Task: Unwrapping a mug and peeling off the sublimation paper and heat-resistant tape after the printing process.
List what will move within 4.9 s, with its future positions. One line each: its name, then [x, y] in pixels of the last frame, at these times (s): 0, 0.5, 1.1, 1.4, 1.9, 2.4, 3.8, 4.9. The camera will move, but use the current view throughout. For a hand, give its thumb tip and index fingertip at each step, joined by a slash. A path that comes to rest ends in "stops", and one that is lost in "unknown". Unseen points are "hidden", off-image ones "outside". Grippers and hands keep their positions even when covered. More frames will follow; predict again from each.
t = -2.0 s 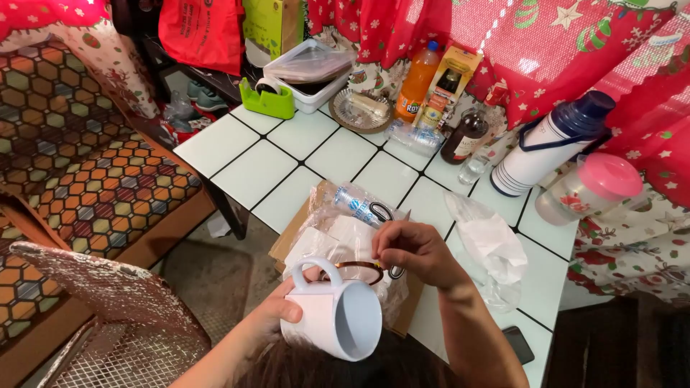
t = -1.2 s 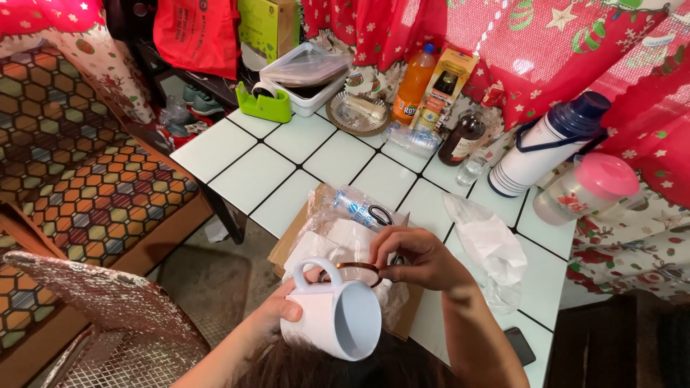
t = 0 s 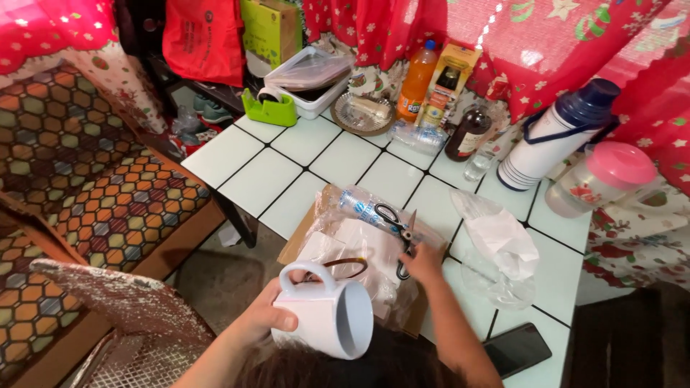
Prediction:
white mug wrapped in paper: [323, 316] [327, 316] [328, 312] [331, 309] [342, 307] [342, 298] [350, 298] [352, 284]
black-handled scissors: [403, 235] [404, 243] [420, 298] [391, 327] [407, 338] [452, 300] [420, 287] [426, 263]
thin brown tape roll: [341, 271] [342, 271] [344, 267] [347, 264] [358, 264] [350, 253] [346, 253] [353, 242]
left hand: [299, 324]/[311, 288] [297, 323]/[300, 287] [298, 317]/[301, 284] [303, 314]/[317, 283] [311, 311]/[317, 279] [312, 306]/[331, 273] [328, 314]/[330, 280] [336, 291]/[347, 259]
right hand: [398, 253]/[413, 255] [403, 257]/[414, 249] [418, 297]/[411, 293] [391, 318]/[385, 323] [416, 358]/[398, 335] [443, 335]/[443, 273] [430, 327]/[424, 275] [433, 291]/[435, 249]

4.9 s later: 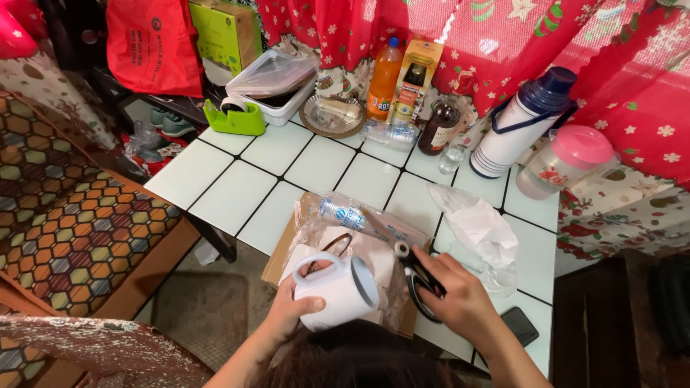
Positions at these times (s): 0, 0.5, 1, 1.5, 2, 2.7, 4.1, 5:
white mug wrapped in paper: [336, 292] [347, 268] [350, 277] [394, 272] [429, 277] [433, 280] [437, 276] [372, 246]
black-handled scissors: [409, 262] [397, 250] [396, 245] [396, 232] [413, 237] [395, 266] stops
thin brown tape roll: [333, 249] [340, 253] [348, 258] hidden hidden hidden hidden [382, 282]
left hand: [321, 303]/[328, 267] [347, 277]/[338, 247] [348, 287]/[344, 235] [391, 286]/[399, 221] [427, 297]/[423, 221] [431, 292]/[436, 240] [436, 286]/[442, 235] [370, 239]/[359, 236]
right hand: [418, 289]/[416, 247] [400, 270]/[403, 243] [401, 266]/[402, 239] [403, 251]/[402, 229] [442, 234]/[435, 220] [423, 220]/[408, 215] [424, 212]/[421, 212] [443, 216]/[439, 215]

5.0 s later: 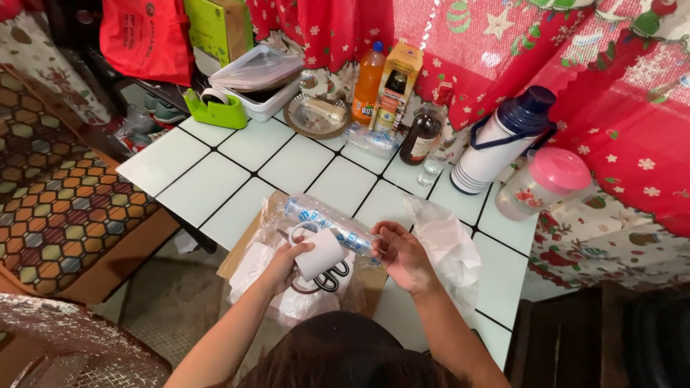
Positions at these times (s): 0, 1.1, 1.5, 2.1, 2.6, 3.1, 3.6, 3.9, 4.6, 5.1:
white mug wrapped in paper: [318, 251] [292, 263] [294, 265] [298, 261] [298, 258] [299, 255] [299, 255] [300, 255] [311, 248] [294, 257]
left hand: [313, 243]/[308, 239] [282, 259]/[291, 234] [283, 263]/[292, 240] [287, 259]/[295, 237] [287, 255]/[296, 234] [287, 253]/[296, 233] [288, 253]/[295, 233] [289, 253]/[296, 233] [298, 247]/[304, 223] [287, 264]/[288, 228]
right hand: [382, 228]/[379, 226] [365, 247]/[359, 243] [367, 250]/[367, 242] [371, 248]/[375, 240] [370, 245]/[372, 240] [373, 240]/[373, 236] [374, 239]/[371, 234] [375, 239]/[372, 233] [385, 234]/[371, 242] [352, 260]/[347, 256]

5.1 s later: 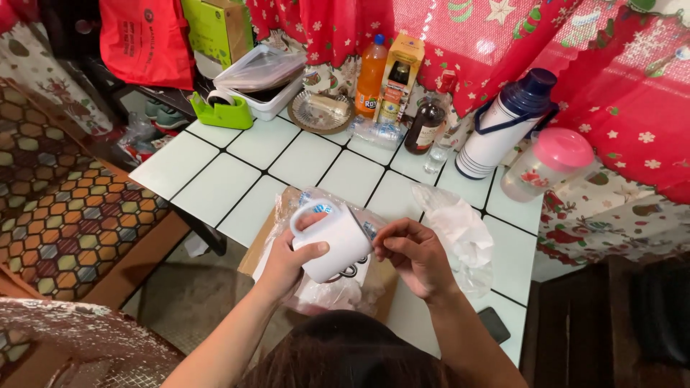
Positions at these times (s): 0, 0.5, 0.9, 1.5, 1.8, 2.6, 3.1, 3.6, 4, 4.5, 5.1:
white mug wrapped in paper: [332, 240] [314, 262] [317, 263] [416, 288] [490, 306] [525, 321] [554, 355] [543, 354] [544, 374] [566, 384] [580, 387]
small piece of amber tape: [375, 244] [354, 256] [353, 264] [467, 252] [535, 269] [616, 296] [678, 341] [665, 340] outside outside outside
left hand: [328, 246]/[322, 214] [315, 276]/[305, 233] [322, 281]/[310, 231] [412, 304]/[414, 254] [494, 302]/[495, 283] [505, 310]/[501, 271] [523, 317]/[547, 324] [506, 318]/[560, 353] [505, 331]/[559, 364] [509, 332]/[577, 361] outside/[512, 338]
right hand: [387, 239]/[382, 235] [363, 259]/[362, 253] [360, 267]/[362, 259] [428, 312]/[499, 244] [518, 311]/[568, 264] [575, 345]/[655, 285] outside [590, 385]/outside outside outside outside

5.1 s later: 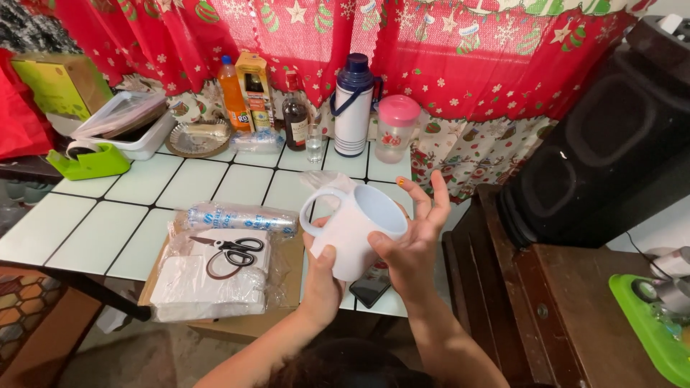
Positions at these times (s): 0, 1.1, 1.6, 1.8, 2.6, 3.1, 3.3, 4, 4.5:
white mug wrapped in paper: [356, 228] [363, 241] [364, 232] [368, 228] [371, 223] [381, 232] [376, 236] [368, 244] [377, 239]
small piece of amber tape: [400, 180] [399, 184] [372, 190] [377, 190] [393, 187] [403, 185] [401, 184] [391, 177] [405, 181]
left hand: [329, 247]/[330, 226] [373, 272]/[335, 228] [372, 256]/[341, 216] [378, 253]/[345, 207] [365, 241]/[348, 218] [384, 272]/[353, 206] [375, 258]/[353, 216] [357, 252]/[354, 223] [365, 253]/[339, 209]
right hand: [374, 236]/[434, 177] [401, 251]/[429, 175] [387, 243]/[414, 170] [393, 233]/[413, 172] [388, 238]/[416, 185] [371, 259]/[449, 188] [364, 246]/[437, 180] [367, 237]/[423, 173] [375, 233]/[440, 177]

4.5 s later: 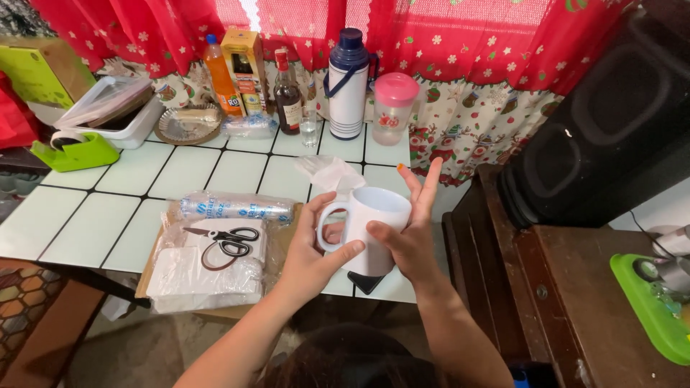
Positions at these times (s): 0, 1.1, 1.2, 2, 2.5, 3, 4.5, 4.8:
white mug wrapped in paper: [372, 230] [346, 202] [348, 204] [374, 199] [371, 196] [374, 190] stops
small piece of amber tape: [401, 167] [369, 154] [369, 158] hidden hidden hidden hidden hidden
left hand: [359, 245]/[332, 198] [336, 212]/[343, 198] [340, 216]/[337, 194] [393, 240]/[340, 197] [387, 240]/[338, 221] [374, 234]/[328, 199] [350, 215]/[346, 220] [350, 216]/[345, 221]
right hand: [369, 224]/[439, 162] [337, 186]/[398, 133] [336, 192]/[397, 137] [439, 189]/[404, 153] [422, 200]/[405, 155] [379, 196]/[414, 152] [357, 189]/[411, 143] [358, 191]/[413, 142]

